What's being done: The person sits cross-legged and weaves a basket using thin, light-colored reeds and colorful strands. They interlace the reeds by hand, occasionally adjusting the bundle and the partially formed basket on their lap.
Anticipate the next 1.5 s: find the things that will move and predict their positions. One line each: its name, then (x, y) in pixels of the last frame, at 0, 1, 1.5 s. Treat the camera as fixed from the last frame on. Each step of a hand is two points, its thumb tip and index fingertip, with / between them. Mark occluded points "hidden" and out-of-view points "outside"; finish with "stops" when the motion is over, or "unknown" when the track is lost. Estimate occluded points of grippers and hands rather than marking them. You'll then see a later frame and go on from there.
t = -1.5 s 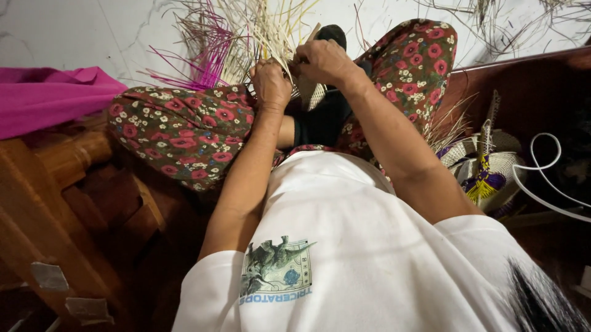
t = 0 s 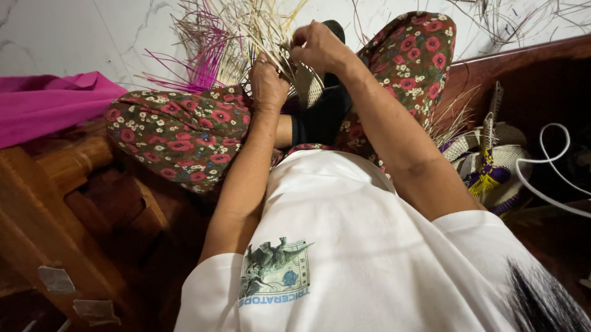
left hand: (272, 78)/(274, 75) (276, 76)/(277, 74) (280, 72)/(280, 64)
right hand: (293, 53)/(292, 55) (304, 66)/(292, 63) (300, 65)/(298, 66)

